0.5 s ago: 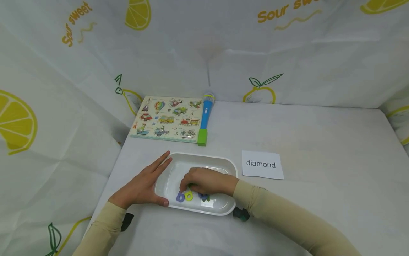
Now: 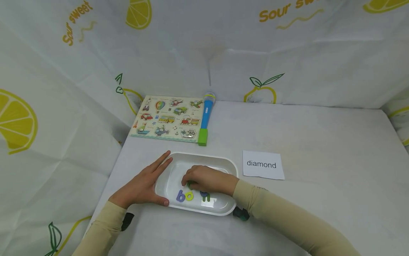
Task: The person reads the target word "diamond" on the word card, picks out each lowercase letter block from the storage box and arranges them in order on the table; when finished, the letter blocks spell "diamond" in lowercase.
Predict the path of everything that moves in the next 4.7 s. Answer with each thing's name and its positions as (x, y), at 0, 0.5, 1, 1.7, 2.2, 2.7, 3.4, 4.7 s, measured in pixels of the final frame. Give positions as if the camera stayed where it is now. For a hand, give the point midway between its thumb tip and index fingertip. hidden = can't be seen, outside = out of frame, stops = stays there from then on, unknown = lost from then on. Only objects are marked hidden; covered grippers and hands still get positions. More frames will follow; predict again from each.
green letter d: (190, 184) (190, 186) (209, 181) (261, 177) (253, 189) (249, 192) (245, 193) hidden
right hand: (190, 188) (189, 190) (207, 181) (261, 176) (252, 191) (253, 192) (250, 191) (207, 179)

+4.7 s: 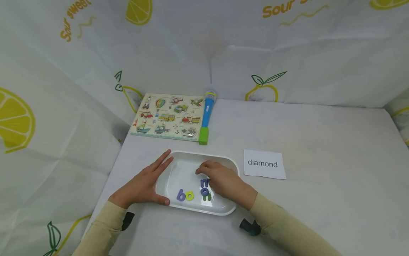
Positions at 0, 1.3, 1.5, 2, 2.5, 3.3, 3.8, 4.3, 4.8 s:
dark red letter i: hidden (210, 175) (220, 172) (271, 173) (259, 186) (254, 192) stops
right hand: (208, 178) (209, 179) (220, 174) (271, 174) (261, 188) (258, 190) (257, 189) (250, 182) (211, 195)

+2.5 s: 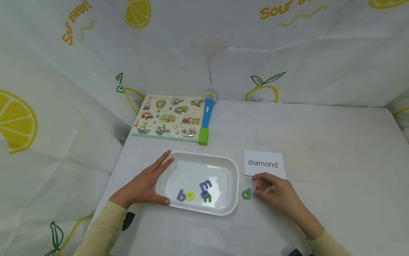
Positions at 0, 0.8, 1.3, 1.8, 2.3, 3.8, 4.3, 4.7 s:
dark red letter i: (258, 186) (253, 192) stops
yellow letter a: (190, 196) (190, 196) (190, 196) (190, 196) (190, 196) (189, 197) (194, 193) (240, 184)
right hand: (260, 188) (258, 190) (256, 190) (249, 182) (210, 195) (189, 197) (193, 195) (244, 185)

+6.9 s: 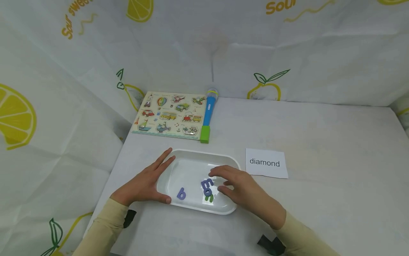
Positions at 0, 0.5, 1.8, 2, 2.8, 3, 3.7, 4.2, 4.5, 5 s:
purple letter m: (207, 183) (205, 186) (242, 175) (261, 174) (274, 195) stops
right hand: (218, 185) (207, 187) (247, 177) (265, 176) (277, 191) (276, 191) (274, 191) (269, 185) (248, 186) (208, 197)

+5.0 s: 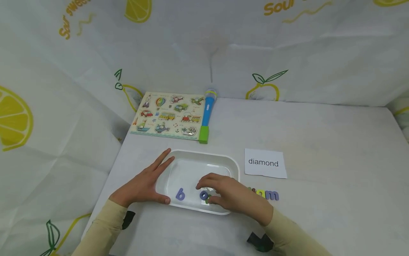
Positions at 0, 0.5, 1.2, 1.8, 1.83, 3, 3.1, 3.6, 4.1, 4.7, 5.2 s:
purple letter o: (204, 196) (202, 194) (237, 179) (285, 194) (285, 194) (283, 196) stops
green letter n: (208, 199) (208, 199) (208, 199) (208, 199) (208, 199) (208, 199) (208, 199) (208, 199) (206, 200) (212, 195) (272, 188)
right hand: (207, 197) (202, 198) (237, 183) (286, 195) (286, 195) (249, 192) (237, 194) (211, 202) (206, 202) (213, 200) (275, 189)

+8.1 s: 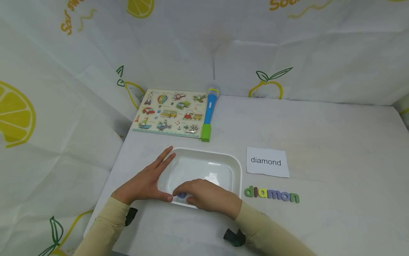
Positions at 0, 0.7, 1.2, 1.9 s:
purple letter d: (182, 194) (188, 198) (202, 187) (274, 178)
right hand: (185, 200) (187, 200) (198, 193) (279, 174)

